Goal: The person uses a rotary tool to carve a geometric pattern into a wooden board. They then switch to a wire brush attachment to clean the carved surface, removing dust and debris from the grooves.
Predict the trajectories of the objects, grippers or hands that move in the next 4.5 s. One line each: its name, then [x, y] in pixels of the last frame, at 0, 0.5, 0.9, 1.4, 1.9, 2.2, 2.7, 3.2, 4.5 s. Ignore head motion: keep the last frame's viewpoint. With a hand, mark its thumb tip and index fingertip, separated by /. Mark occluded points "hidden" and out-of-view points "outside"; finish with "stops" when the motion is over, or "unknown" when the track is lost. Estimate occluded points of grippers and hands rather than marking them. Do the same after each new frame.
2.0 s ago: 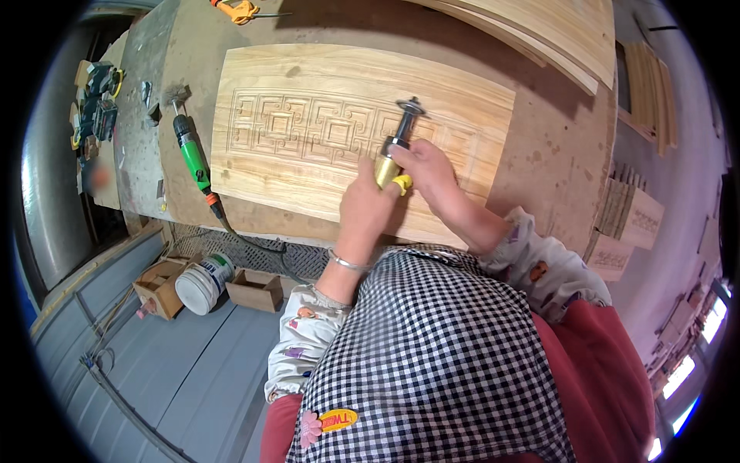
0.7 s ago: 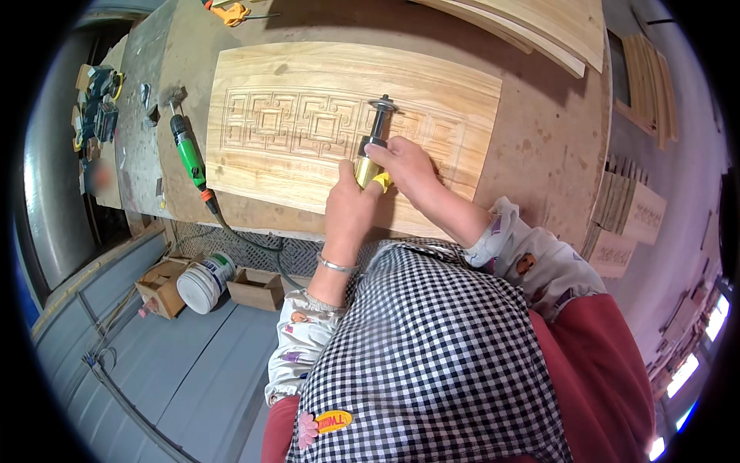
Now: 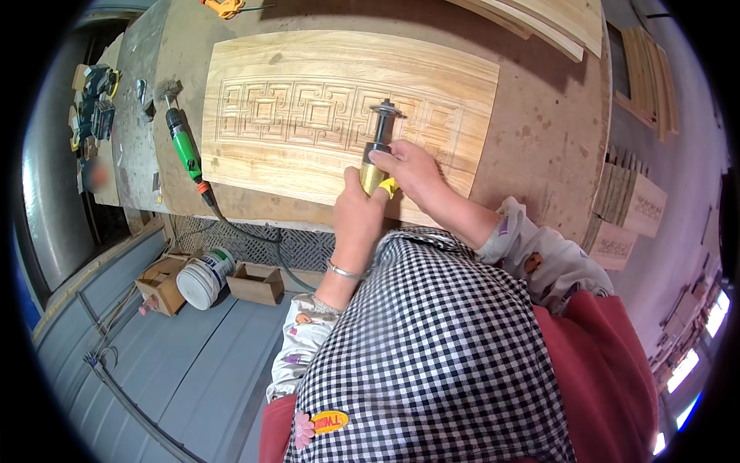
gold and black rotary tool: [377, 153] [376, 152] [363, 168] [373, 174] [369, 173] [363, 190] [363, 187] [357, 182] [386, 192]
left hand: [383, 188]/[363, 182] [381, 186]/[360, 181] [370, 203]/[352, 199] [382, 205]/[358, 202] [373, 210]/[355, 205] [369, 221]/[350, 217] [371, 217]/[351, 214] [365, 214]/[351, 212] [395, 223]/[377, 218]
right hand: [373, 154]/[384, 164] [372, 150]/[381, 166] [360, 169]/[370, 178] [371, 175]/[380, 185] [366, 175]/[375, 183] [359, 192]/[370, 195] [357, 188]/[371, 193] [352, 184]/[370, 187] [382, 192]/[396, 195]

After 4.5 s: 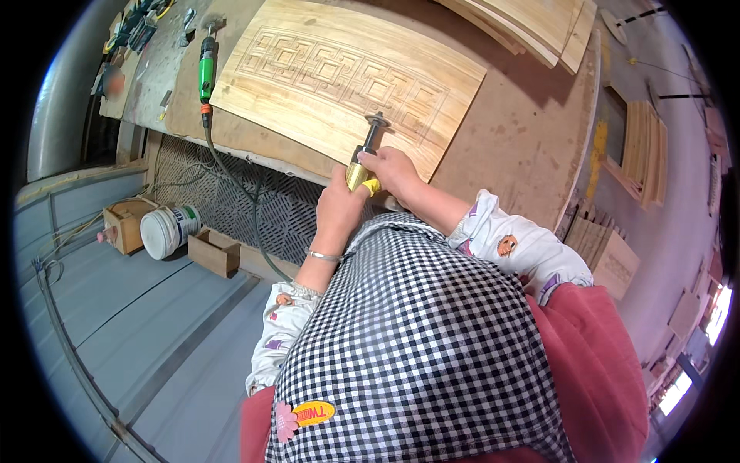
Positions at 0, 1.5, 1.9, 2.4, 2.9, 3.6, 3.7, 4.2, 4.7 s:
gold and black rotary tool: [363, 156] [383, 161] [399, 146] [388, 143] [399, 139] [401, 126] [407, 125] [405, 123] [402, 122]
left hand: [364, 184]/[348, 179] [383, 190]/[364, 184] [391, 175]/[375, 169] [389, 174]/[370, 168] [395, 169]/[377, 161] [400, 156]/[380, 148] [403, 153]/[384, 145] [401, 153]/[383, 144] [392, 151]/[378, 144]
right hand: [359, 154]/[371, 167] [379, 161]/[388, 172] [394, 145]/[398, 159] [386, 142]/[391, 154] [396, 138]/[400, 152] [399, 123]/[401, 137] [404, 123]/[408, 136] [403, 119]/[408, 135] [400, 117]/[406, 132]

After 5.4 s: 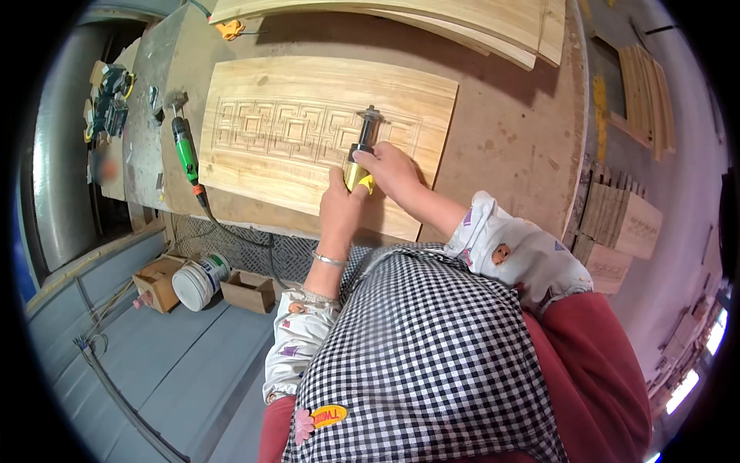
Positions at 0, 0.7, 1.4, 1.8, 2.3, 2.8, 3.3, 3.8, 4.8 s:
gold and black rotary tool: [361, 154] [265, 174] [270, 158] [329, 130] [439, 177] [438, 168] [440, 119] [439, 79] [435, 145]
carved wooden board: [321, 133] [322, 129] [381, 133] [379, 117] stops
left hand: [357, 185]/[345, 184] [262, 196]/[261, 186] [259, 183]/[258, 177] [314, 159]/[305, 145] [407, 181]/[410, 161] [409, 172]/[413, 151] [408, 126]/[410, 106] [409, 91]/[404, 77] [404, 154]/[406, 133]
right hand: [353, 155]/[369, 164] [332, 179]/[349, 158] [422, 195]/[450, 165] [415, 184]/[444, 164] [434, 177]/[427, 176] [434, 164]/[425, 170] [435, 113]/[428, 127] [431, 75]/[428, 92] [429, 143]/[420, 153]

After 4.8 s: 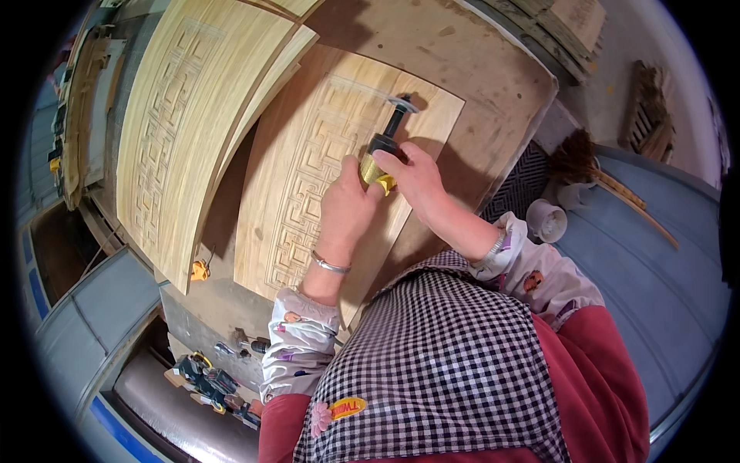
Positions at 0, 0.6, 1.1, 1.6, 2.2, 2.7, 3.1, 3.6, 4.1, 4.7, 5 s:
gold and black rotary tool: [383, 147] [363, 163] [356, 162] [328, 150] [321, 154] [321, 157] [325, 158] [351, 167] [339, 169] [332, 172] [331, 173]
left hand: [377, 184]/[359, 171] [358, 198]/[340, 185] [351, 196]/[334, 184] [324, 186]/[308, 177] [322, 191]/[306, 183] [319, 194]/[304, 183] [326, 196]/[310, 187] [348, 203]/[332, 188] [339, 206]/[323, 196] [331, 209]/[314, 196] [331, 209]/[314, 197]
right hand: [377, 154]/[386, 163] [355, 171]/[368, 178] [348, 170]/[361, 176] [319, 159]/[335, 164] [314, 164]/[334, 169] [313, 165]/[334, 173] [317, 168]/[339, 173] [343, 175]/[355, 177] [331, 177]/[347, 180] [323, 180]/[338, 182] [322, 178]/[337, 181]

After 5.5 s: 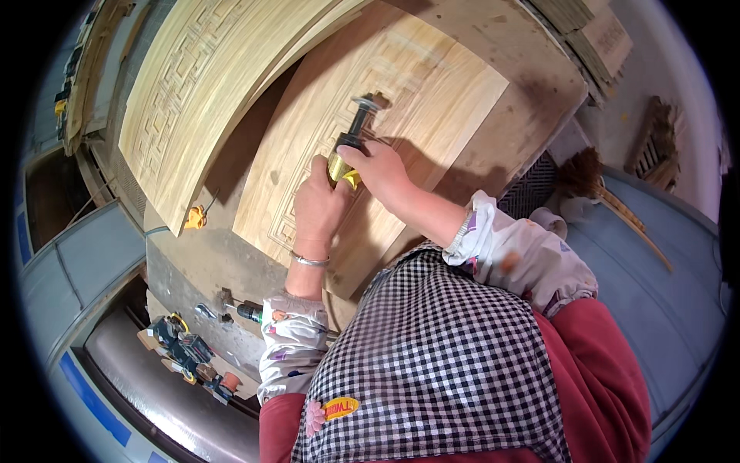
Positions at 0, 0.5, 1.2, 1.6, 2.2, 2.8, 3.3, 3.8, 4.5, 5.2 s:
gold and black rotary tool: [349, 145] [357, 146] [340, 151] [343, 150] [364, 162] [364, 170] [352, 177] [359, 170] [330, 152] [330, 175]
left hand: [345, 181]/[328, 169] [348, 181]/[333, 166] [331, 186]/[315, 173] [334, 185]/[320, 171] [355, 199]/[340, 179] [357, 204]/[341, 188] [347, 212]/[330, 199] [348, 205]/[333, 188] [323, 189]/[310, 172] [322, 209]/[309, 196]
right hand: [342, 147]/[351, 158] [348, 149]/[359, 157] [330, 155]/[343, 167] [332, 154]/[347, 165] [355, 167]/[364, 180] [354, 173]/[365, 180] [343, 181]/[354, 190] [348, 174]/[357, 182] [324, 157]/[334, 171] [321, 179]/[331, 190]

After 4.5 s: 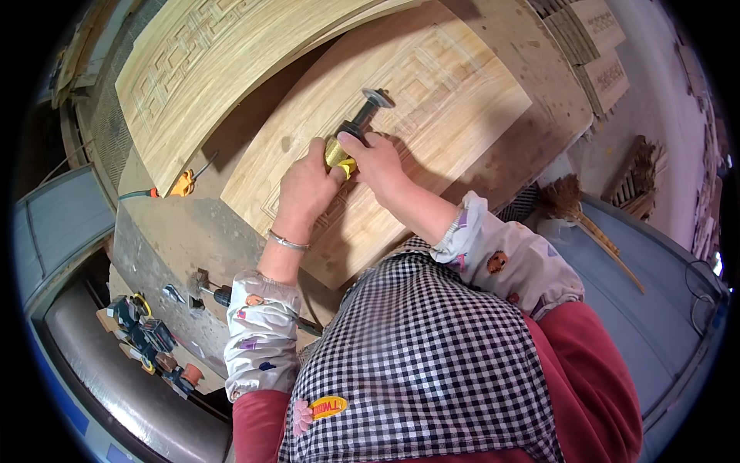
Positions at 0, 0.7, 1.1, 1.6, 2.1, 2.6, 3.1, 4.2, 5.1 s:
gold and black rotary tool: [350, 133] [347, 156] [357, 156] [356, 151] [337, 179] [335, 170] [321, 176] [314, 179] [340, 194]
left hand: [339, 169]/[325, 150] [332, 191]/[320, 175] [343, 192]/[329, 175] [343, 187]/[330, 170] [328, 214]/[314, 194] [326, 205]/[311, 186] [310, 208]/[296, 194] [305, 212]/[292, 196] [327, 228]/[314, 212]
right hand: [343, 136]/[347, 154] [338, 158]/[342, 173] [349, 158]/[350, 172] [348, 153]/[350, 166] [328, 185]/[338, 195] [324, 174]/[337, 184] [313, 177]/[319, 190] [306, 181]/[315, 194] [330, 198]/[335, 208]

